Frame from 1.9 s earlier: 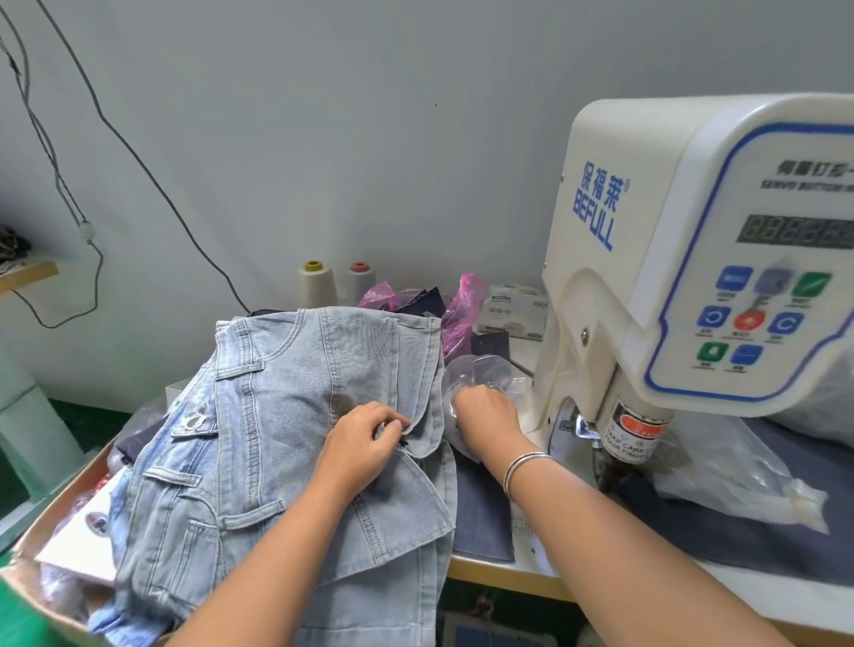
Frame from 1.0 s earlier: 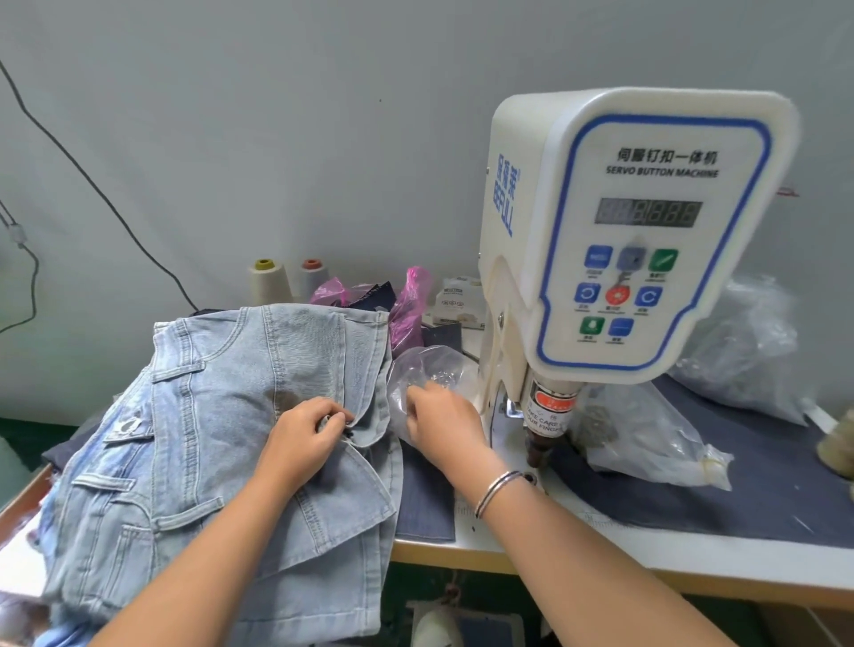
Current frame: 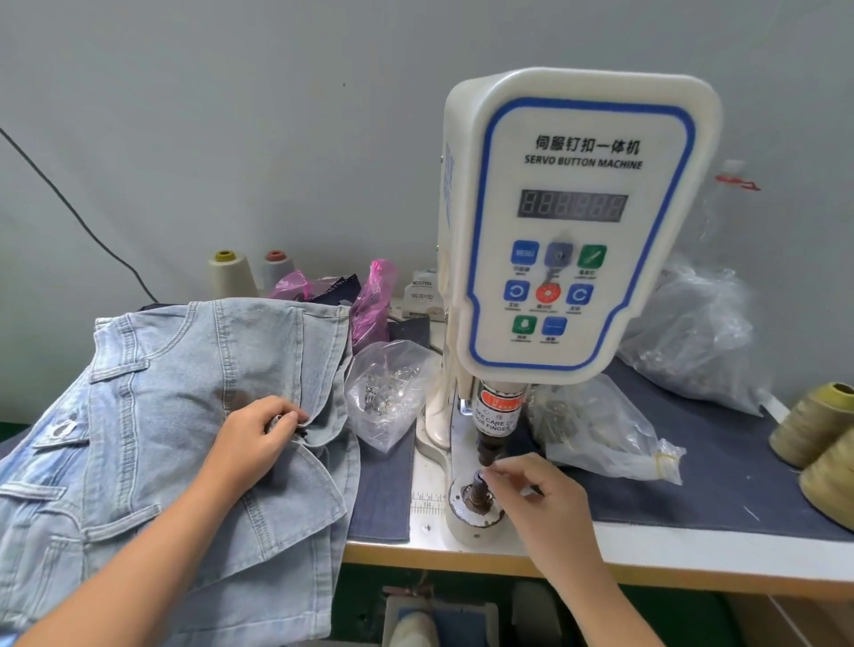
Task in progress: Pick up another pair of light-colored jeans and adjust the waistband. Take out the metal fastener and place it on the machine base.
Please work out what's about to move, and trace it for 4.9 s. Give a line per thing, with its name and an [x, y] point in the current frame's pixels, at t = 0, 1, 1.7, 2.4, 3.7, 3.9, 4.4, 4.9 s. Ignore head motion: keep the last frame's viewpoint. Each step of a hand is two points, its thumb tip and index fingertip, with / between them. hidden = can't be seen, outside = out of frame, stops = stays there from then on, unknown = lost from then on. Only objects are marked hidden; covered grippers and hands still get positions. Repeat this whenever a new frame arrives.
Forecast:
small metal fastener cap: hidden hidden hidden hidden [591, 419] [586, 422] [488, 468] [490, 465]
left hand: [292, 416]/[308, 423] [297, 415]/[311, 423] [302, 412]/[314, 422] [301, 409]/[312, 421] [368, 445]/[371, 452] stops
right hand: [483, 483]/[483, 481] [524, 468]/[513, 451] [592, 431]/[590, 424] [580, 421]/[582, 424] [593, 419]/[593, 432] [583, 414]/[583, 422] [479, 472]/[486, 484] [486, 471]/[482, 478]

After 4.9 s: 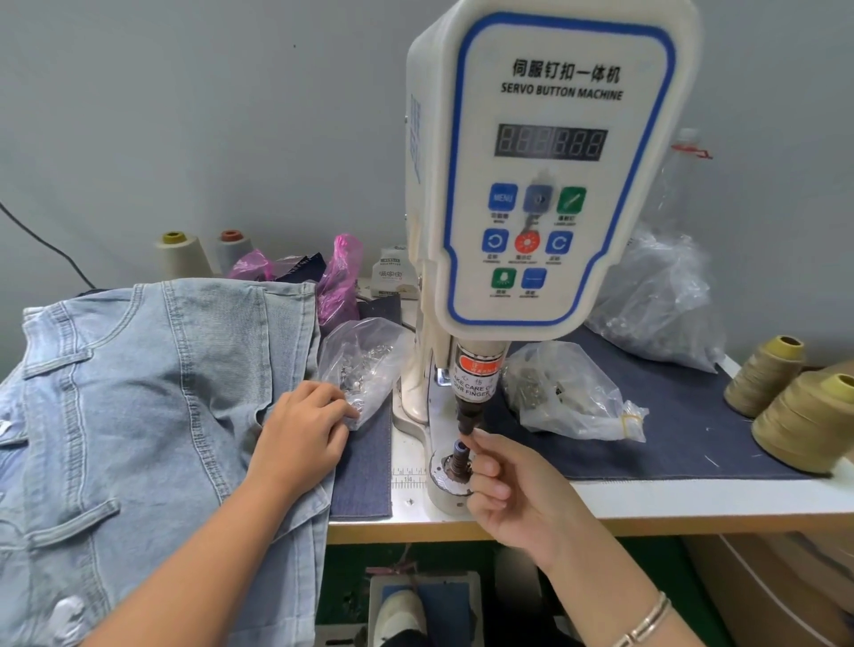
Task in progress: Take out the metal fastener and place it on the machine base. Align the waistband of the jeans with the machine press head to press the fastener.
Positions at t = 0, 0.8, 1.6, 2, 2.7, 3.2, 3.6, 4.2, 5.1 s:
light blue denim jeans: [167, 440] [167, 440] [205, 426] [181, 422] stops
long navy fabric scrap: hidden hidden hidden hidden hidden [285, 290] [281, 276] [268, 266] [302, 396]
left hand: [341, 420]/[348, 427] [343, 397]/[355, 396] [280, 303]/[278, 310] [276, 313]/[274, 305] [295, 309]/[286, 310] [277, 305]/[257, 293] [263, 275]/[265, 285] [246, 256]/[248, 266] [268, 349]/[273, 344]
right hand: [465, 439]/[461, 445] [527, 421]/[508, 417] [523, 435]/[507, 433] stops

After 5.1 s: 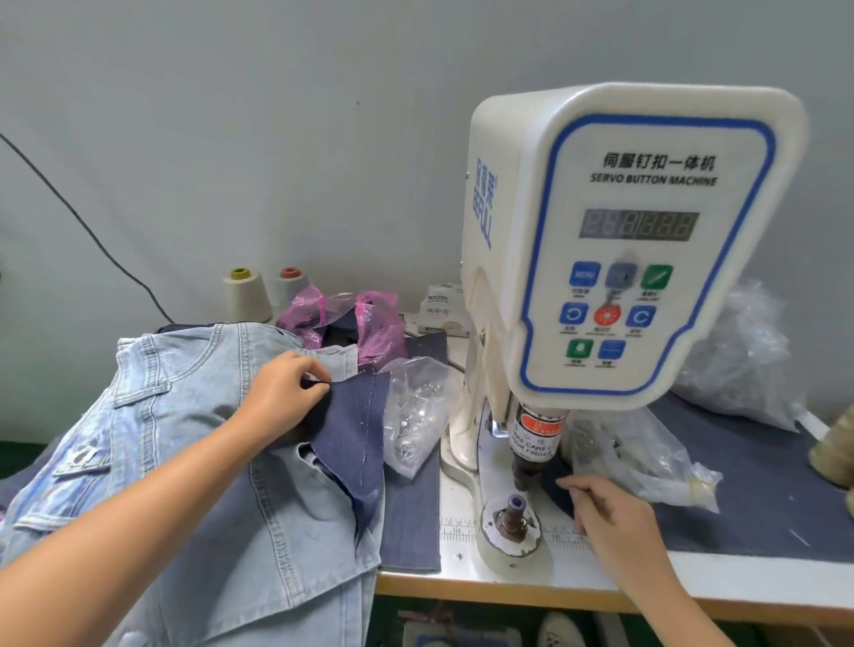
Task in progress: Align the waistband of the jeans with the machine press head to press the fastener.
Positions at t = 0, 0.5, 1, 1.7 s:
long navy fabric scrap: [352, 434] [350, 433] [346, 424] [351, 459]
left hand: [322, 386]/[328, 381] [320, 383]/[321, 375] [333, 365]/[342, 367] [337, 420]/[325, 422]

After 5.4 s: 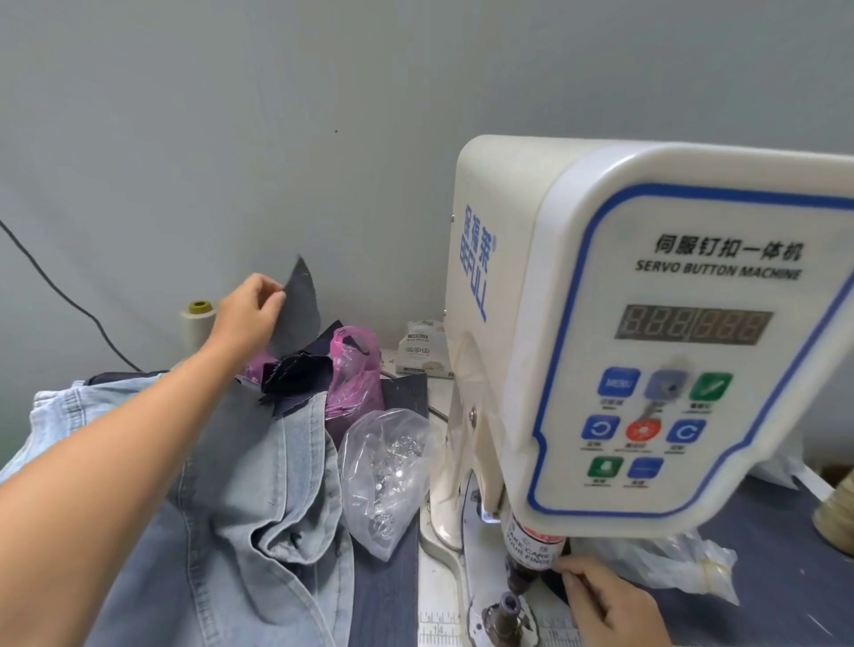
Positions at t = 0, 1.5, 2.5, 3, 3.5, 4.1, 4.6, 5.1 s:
small navy fabric scrap: [296, 313] [284, 533] [284, 376] [319, 363] [308, 384] stops
triangular navy fabric scrap: hidden hidden hidden hidden [285, 361] [278, 343] [248, 262] [266, 500]
left hand: [277, 291]/[279, 292] [314, 455]/[294, 464] [253, 370]/[277, 347] [350, 384]/[359, 388] [274, 353]/[268, 361] [241, 310]/[249, 292] [202, 252]/[243, 235] [249, 476]/[302, 410]

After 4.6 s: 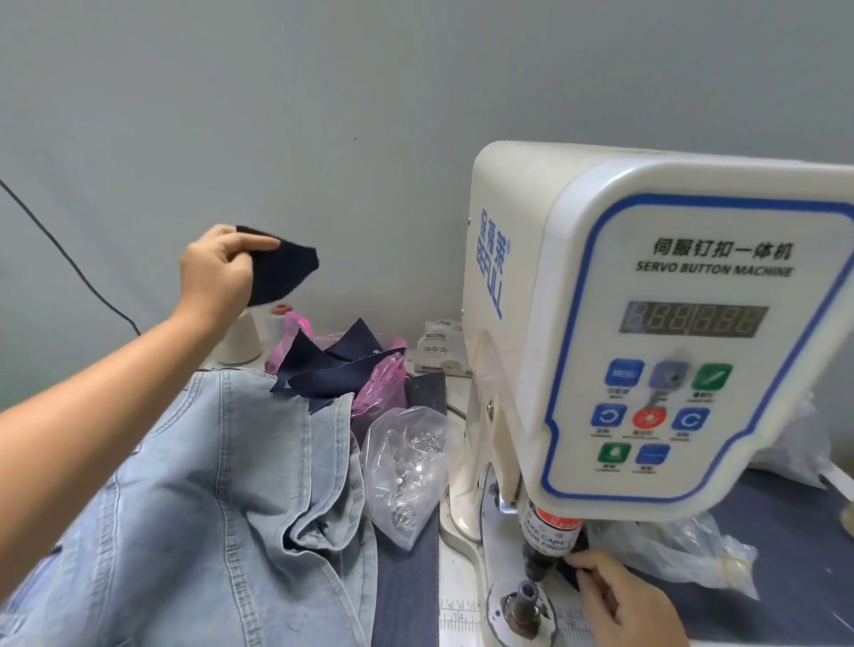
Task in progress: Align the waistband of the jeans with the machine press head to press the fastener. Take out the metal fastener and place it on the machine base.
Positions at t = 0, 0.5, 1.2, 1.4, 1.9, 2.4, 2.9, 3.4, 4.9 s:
light blue denim jeans: [220, 520] [220, 520] [220, 520] [220, 520] [212, 557] [211, 578] outside outside outside
triangular navy fabric scrap: [276, 267] [295, 490] [266, 498] [271, 524] [314, 454] [315, 458] [332, 478] [450, 634] outside
left hand: [235, 258]/[272, 241] [280, 468]/[328, 407] [245, 463]/[308, 444] [273, 462]/[279, 468] [322, 396]/[326, 392] [307, 418]/[330, 413] [317, 418]/[309, 406] [392, 553]/[380, 521] outside/[458, 615]
right hand: [572, 577]/[560, 572] [587, 582]/[562, 541] [307, 527]/[333, 461] [297, 542]/[301, 537] [331, 491]/[327, 495] [320, 489]/[328, 458] [361, 537]/[330, 522] outside/[490, 642] outside

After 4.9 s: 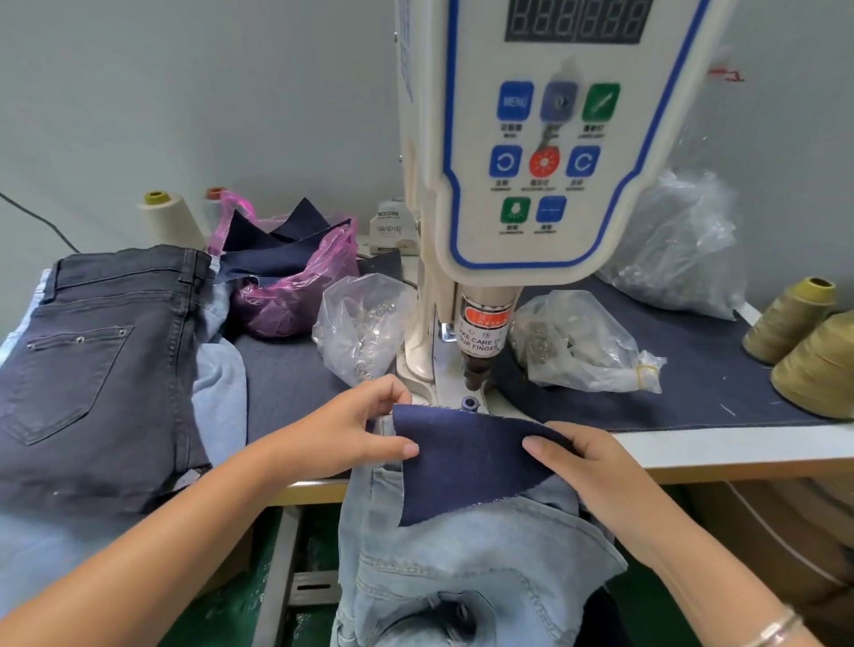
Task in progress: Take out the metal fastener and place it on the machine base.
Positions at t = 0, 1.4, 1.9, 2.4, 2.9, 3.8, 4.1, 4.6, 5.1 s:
light blue denim jeans: [467, 567] [471, 542] [475, 543] [476, 545] [478, 540] [479, 542] [475, 563] [481, 556] [442, 536]
triangular navy fabric scrap: [460, 458] [492, 428] [493, 425] [493, 426] [491, 425] [491, 432] [476, 469] [430, 483] [354, 449]
small metal fastener cap: hidden hidden hidden hidden hidden [465, 421] [449, 449] hidden hidden
left hand: [420, 451]/[410, 427] [448, 384]/[449, 406] [451, 386]/[442, 405] [445, 387]/[430, 402] [444, 388]/[426, 405] [446, 411]/[466, 403] [451, 423]/[453, 427] [475, 430]/[464, 415] [388, 417]/[361, 427]
right hand: [521, 435]/[505, 446] [545, 399]/[525, 389] [545, 397]/[529, 387] [543, 397]/[527, 389] [544, 395]/[528, 387] [537, 410]/[517, 399] [529, 433]/[508, 427] [479, 424]/[482, 445] [595, 349]/[586, 355]

